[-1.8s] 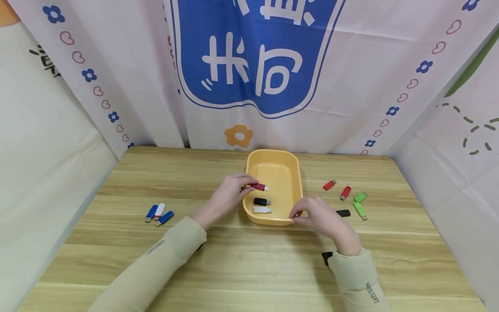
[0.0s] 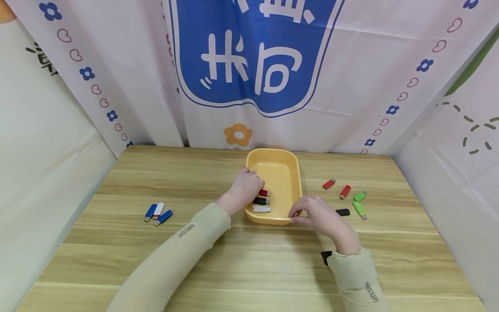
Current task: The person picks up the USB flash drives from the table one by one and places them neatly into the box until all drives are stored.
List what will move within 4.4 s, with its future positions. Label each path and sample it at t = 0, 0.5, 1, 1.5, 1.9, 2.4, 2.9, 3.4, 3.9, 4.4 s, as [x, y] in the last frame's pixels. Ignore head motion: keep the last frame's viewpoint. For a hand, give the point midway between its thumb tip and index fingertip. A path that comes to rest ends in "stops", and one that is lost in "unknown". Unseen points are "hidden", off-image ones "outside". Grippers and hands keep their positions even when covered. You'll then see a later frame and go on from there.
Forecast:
left hand: [250, 187] [250, 190] [249, 189] [252, 185] [257, 188] [242, 192] [199, 196] [156, 201] [143, 208] [145, 209]

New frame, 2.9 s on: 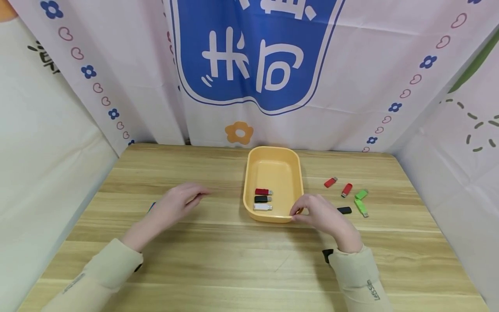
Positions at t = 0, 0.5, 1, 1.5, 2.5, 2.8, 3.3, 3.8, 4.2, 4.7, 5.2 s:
blue USB flash drive: [152, 206] [152, 206] [152, 206] [152, 210] [147, 209] [140, 204] [148, 191] [189, 182] [222, 180] [246, 181] [261, 179]
left hand: [200, 194] [158, 199] [145, 206] [147, 207] [137, 202] [131, 201] [142, 192] [179, 183] [213, 181] [236, 182] [251, 179]

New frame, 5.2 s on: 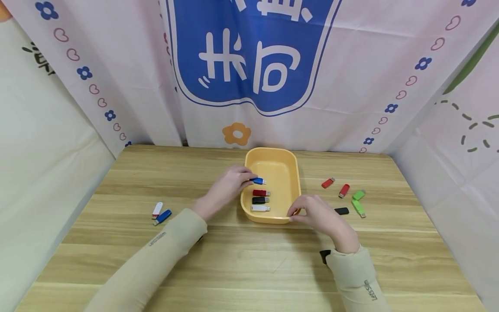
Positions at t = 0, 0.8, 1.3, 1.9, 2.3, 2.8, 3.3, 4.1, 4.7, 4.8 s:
left hand: [249, 180] [252, 181] [250, 182] [248, 181] [248, 182] [250, 181] [251, 177] [181, 191] [149, 204] [150, 205]

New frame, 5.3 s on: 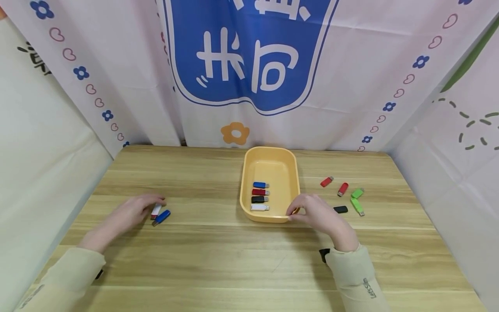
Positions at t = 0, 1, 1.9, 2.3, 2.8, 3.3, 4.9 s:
white and red USB flash drive: [156, 211] [151, 212] [172, 199] [189, 192] [214, 183] [239, 175] [262, 173]
left hand: [152, 206] [145, 209] [162, 198] [178, 192] [204, 183] [228, 175] [253, 172]

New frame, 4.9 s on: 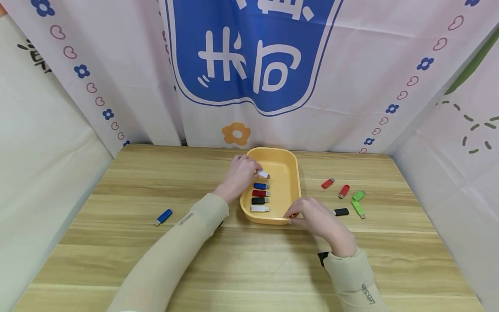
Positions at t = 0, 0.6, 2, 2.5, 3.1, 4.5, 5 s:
left hand: [254, 173] [249, 174] [248, 174] [251, 166] [224, 172] [165, 214] [161, 214]

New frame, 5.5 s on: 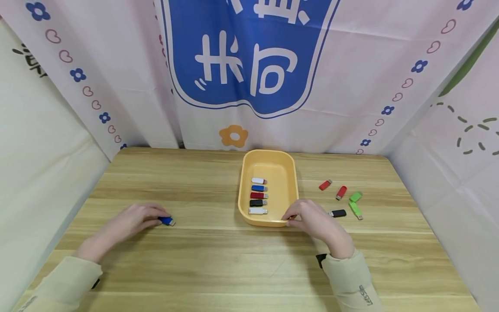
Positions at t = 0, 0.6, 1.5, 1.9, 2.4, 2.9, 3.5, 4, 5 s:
blue USB flash drive: [167, 221] [187, 206] [222, 189] [235, 181] [249, 176] [254, 174] [258, 169] [261, 170] [261, 173]
left hand: [160, 218] [180, 204] [214, 189] [228, 182] [241, 177] [246, 173] stops

